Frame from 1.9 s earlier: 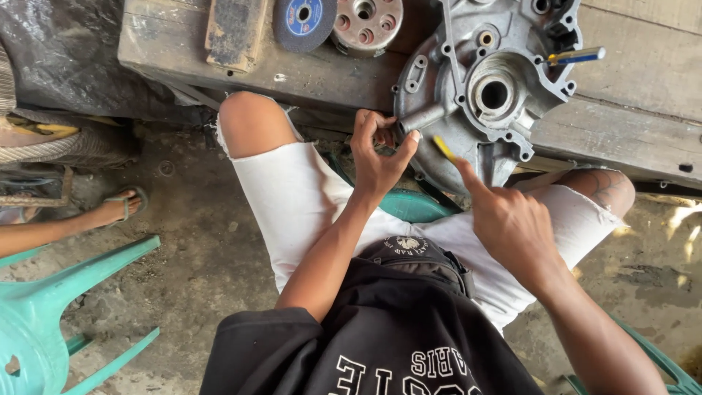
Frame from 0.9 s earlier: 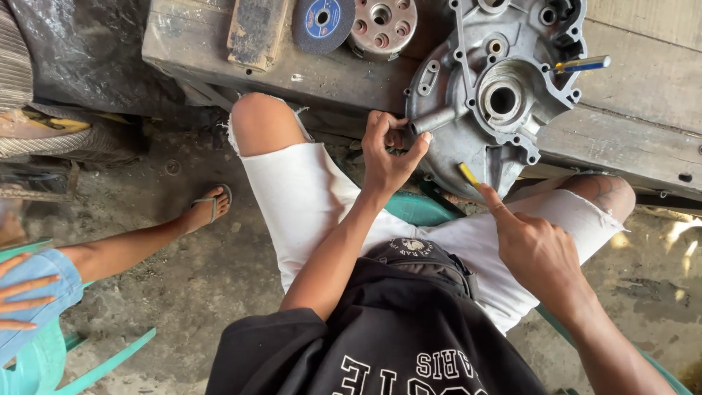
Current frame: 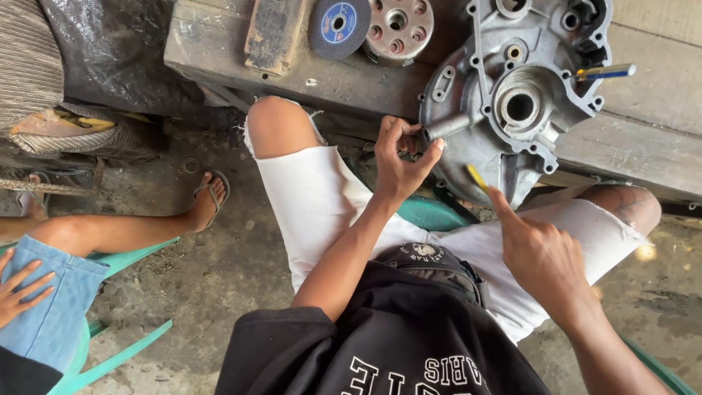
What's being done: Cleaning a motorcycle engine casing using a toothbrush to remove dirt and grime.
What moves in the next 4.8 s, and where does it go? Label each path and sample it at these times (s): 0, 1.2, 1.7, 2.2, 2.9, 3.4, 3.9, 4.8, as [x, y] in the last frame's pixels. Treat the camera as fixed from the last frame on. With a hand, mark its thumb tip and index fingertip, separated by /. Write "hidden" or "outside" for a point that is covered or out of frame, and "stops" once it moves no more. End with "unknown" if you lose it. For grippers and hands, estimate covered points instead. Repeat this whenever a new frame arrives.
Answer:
yellow toothbrush: [482, 183] [498, 179] [504, 176] [499, 189] [484, 186] [495, 170] [488, 174] [479, 153]
left hand: [439, 142]/[421, 139] [162, 189]/[162, 189] [302, 229]/[328, 198] [437, 234]/[435, 200] [436, 157]/[422, 126] [438, 151]/[425, 129] [437, 149]/[425, 126] [436, 146]/[425, 125]
right hand: [514, 227]/[493, 189] [517, 210]/[509, 183] [519, 204]/[514, 176] [516, 218]/[506, 187] [506, 222]/[494, 186] [509, 209]/[500, 174] [512, 216]/[498, 180] [507, 199]/[492, 160]

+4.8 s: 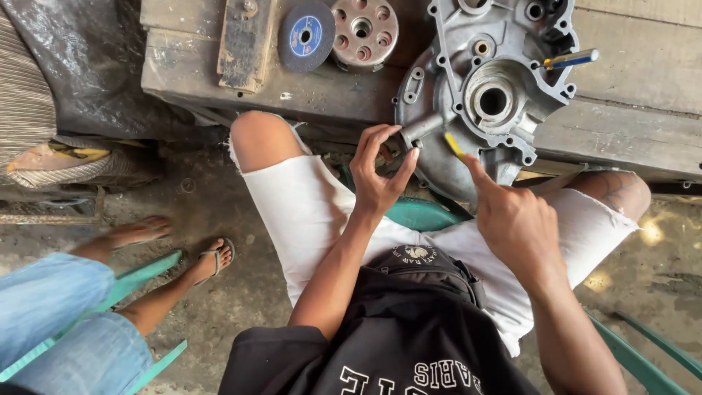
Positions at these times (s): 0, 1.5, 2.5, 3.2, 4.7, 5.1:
yellow toothbrush: [458, 153] [455, 173] [460, 153] [463, 162] [471, 171] [468, 176]
right hand: [490, 196]/[472, 158] [481, 214]/[465, 181] [484, 201]/[467, 159] [488, 206]/[472, 166] [499, 214]/[481, 172] [494, 217]/[478, 181]

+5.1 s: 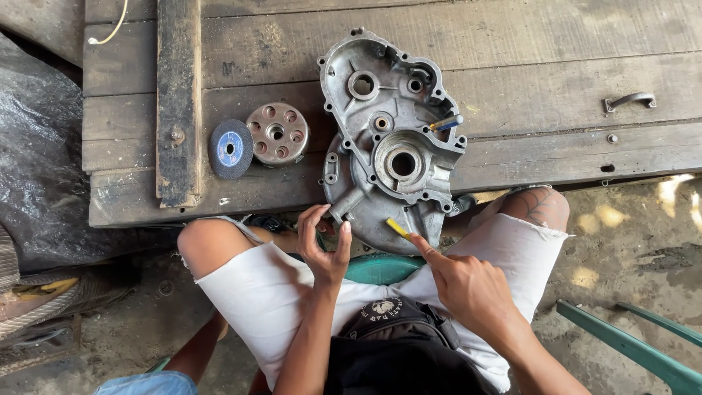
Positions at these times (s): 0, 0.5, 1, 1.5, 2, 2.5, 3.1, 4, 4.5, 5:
yellow toothbrush: [403, 233] [398, 219] [400, 218] [398, 226] [398, 219] [403, 224] [406, 228] [395, 217] [406, 231] [402, 217]
right hand: [435, 265]/[413, 234] [428, 257]/[410, 227] [429, 256]/[412, 225] [431, 259]/[410, 229] [430, 255]/[408, 225] [436, 261]/[411, 228] [433, 258]/[412, 225] [427, 253]/[406, 220] [437, 262]/[413, 230] [433, 252]/[412, 220]

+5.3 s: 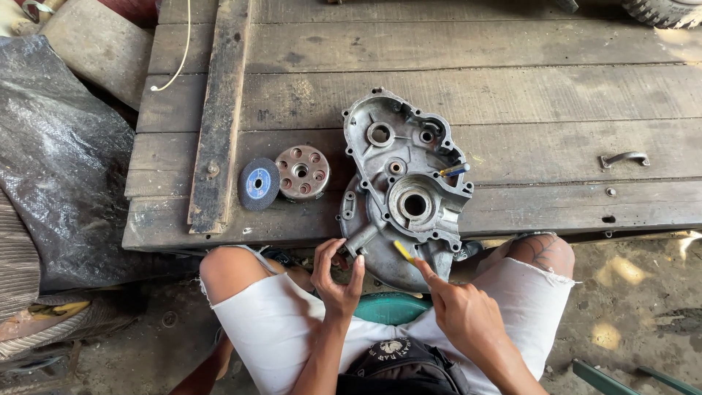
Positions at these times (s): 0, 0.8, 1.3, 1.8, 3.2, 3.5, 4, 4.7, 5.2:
yellow toothbrush: [409, 258] [411, 267] [411, 260] [414, 259] [419, 254] [426, 259] [430, 265] [420, 272] [412, 252]
right hand: [438, 291]/[416, 260] [441, 299]/[420, 267] [440, 291]/[420, 262] [441, 294]/[421, 261] [447, 288]/[427, 256] [452, 292]/[434, 261] [453, 297]/[435, 265] [446, 303]/[426, 271] [438, 289]/[420, 258]

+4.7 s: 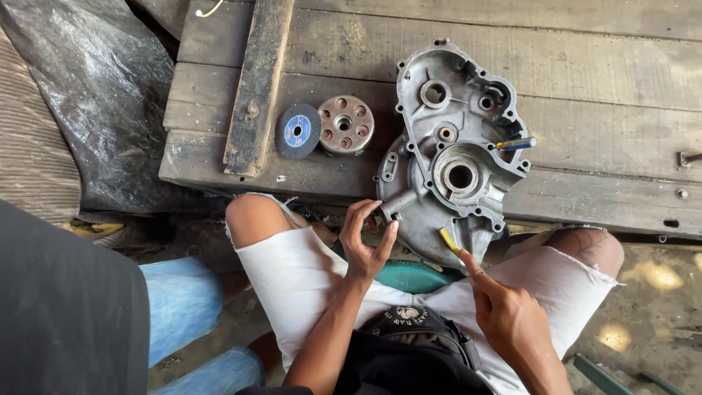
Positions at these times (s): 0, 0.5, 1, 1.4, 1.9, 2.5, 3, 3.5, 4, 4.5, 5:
yellow toothbrush: [455, 249] [451, 228] [455, 238] [457, 235] [455, 235] [454, 226] [456, 228] [454, 226] stops
right hand: [478, 284]/[461, 249] [473, 269]/[459, 235] [475, 280]/[463, 241] [475, 276]/[464, 241] [475, 272]/[463, 235] [474, 262]/[461, 228] [477, 263]/[463, 228] [475, 260]/[463, 226] [473, 257]/[462, 223] stops

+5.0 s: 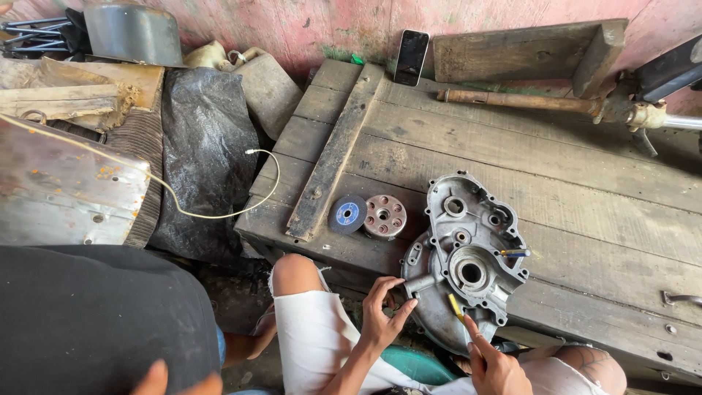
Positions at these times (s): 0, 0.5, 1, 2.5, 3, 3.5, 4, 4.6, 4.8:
yellow toothbrush: [461, 315] [459, 312] [462, 306] [477, 317] [483, 320] [483, 334] [468, 340] [461, 330] [457, 320]
right hand: [475, 347]/[469, 315] [473, 344]/[469, 311] [471, 336]/[469, 306] [483, 348]/[485, 317] [488, 347]/[489, 318] [488, 359]/[489, 328] [477, 368]/[473, 339] [478, 366]/[467, 333] [475, 352]/[463, 321]

